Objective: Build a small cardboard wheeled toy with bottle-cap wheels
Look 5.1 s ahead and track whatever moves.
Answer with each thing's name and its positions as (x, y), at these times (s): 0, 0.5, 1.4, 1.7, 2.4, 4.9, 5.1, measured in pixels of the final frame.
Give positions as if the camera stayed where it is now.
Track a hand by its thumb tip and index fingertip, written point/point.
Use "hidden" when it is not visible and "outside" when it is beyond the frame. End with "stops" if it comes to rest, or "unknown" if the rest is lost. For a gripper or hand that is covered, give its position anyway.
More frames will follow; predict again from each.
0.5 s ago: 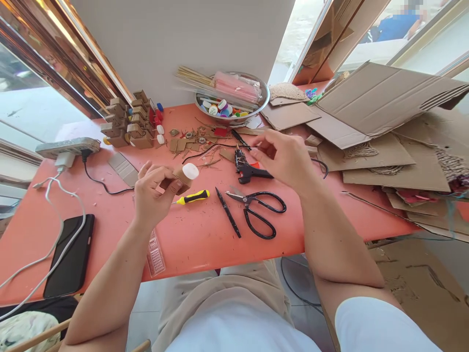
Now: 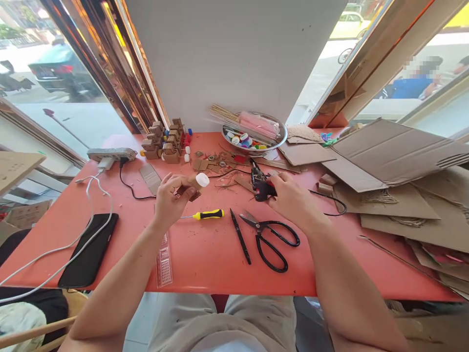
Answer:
black hot glue gun: (262, 186) (269, 190) (263, 203) (262, 204) (262, 204) (266, 214) (287, 194)
right hand: (265, 194)/(259, 188) (253, 202)/(252, 208) (241, 205)/(254, 211) (241, 205)/(256, 210) (241, 207)/(255, 208) (262, 214)/(254, 215) (259, 189)/(268, 189)

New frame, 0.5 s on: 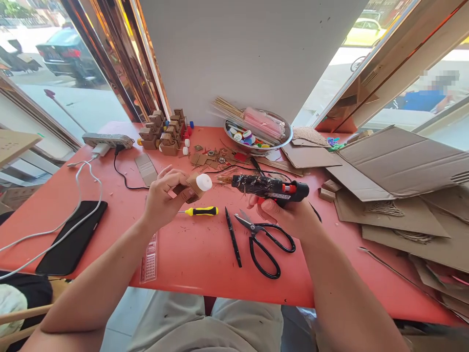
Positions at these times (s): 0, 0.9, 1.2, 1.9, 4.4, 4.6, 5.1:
white bottle cap: hidden (207, 181) (206, 181) (207, 181) hidden (211, 186) (215, 188)
black hot glue gun: (267, 187) (259, 200) (259, 201) (258, 202) (261, 222) (288, 202) (265, 198)
right hand: (249, 200)/(248, 207) (236, 203)/(250, 210) (236, 202)/(252, 210) (236, 204)/(251, 208) (258, 214)/(249, 215) (258, 187)/(267, 189) (271, 203)/(268, 198)

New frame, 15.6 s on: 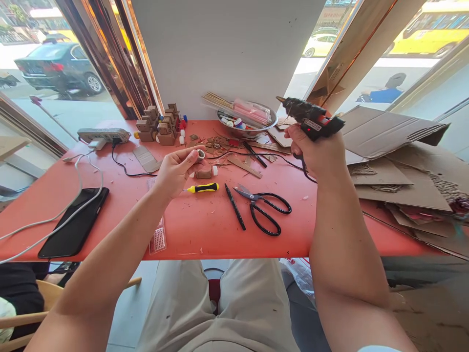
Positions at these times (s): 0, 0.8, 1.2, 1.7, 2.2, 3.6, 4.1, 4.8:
black hot glue gun: (311, 117) (279, 137) (258, 148) (249, 153) (251, 152) (270, 142) stops
small cardboard ring: (200, 154) (200, 153) (201, 153) (202, 153) (202, 153) (203, 174) (202, 172) (200, 165)
left hand: (207, 150)/(203, 150) (204, 152)/(201, 146) (204, 154)/(199, 147) (206, 155)/(199, 147) (205, 155)/(198, 147) (202, 179)/(206, 180) (197, 175)/(202, 179) (198, 174)/(201, 168)
right hand: (279, 129)/(286, 135) (262, 146)/(264, 162) (239, 160)/(246, 175) (226, 167)/(241, 180) (227, 167)/(244, 174) (239, 151)/(256, 162) stops

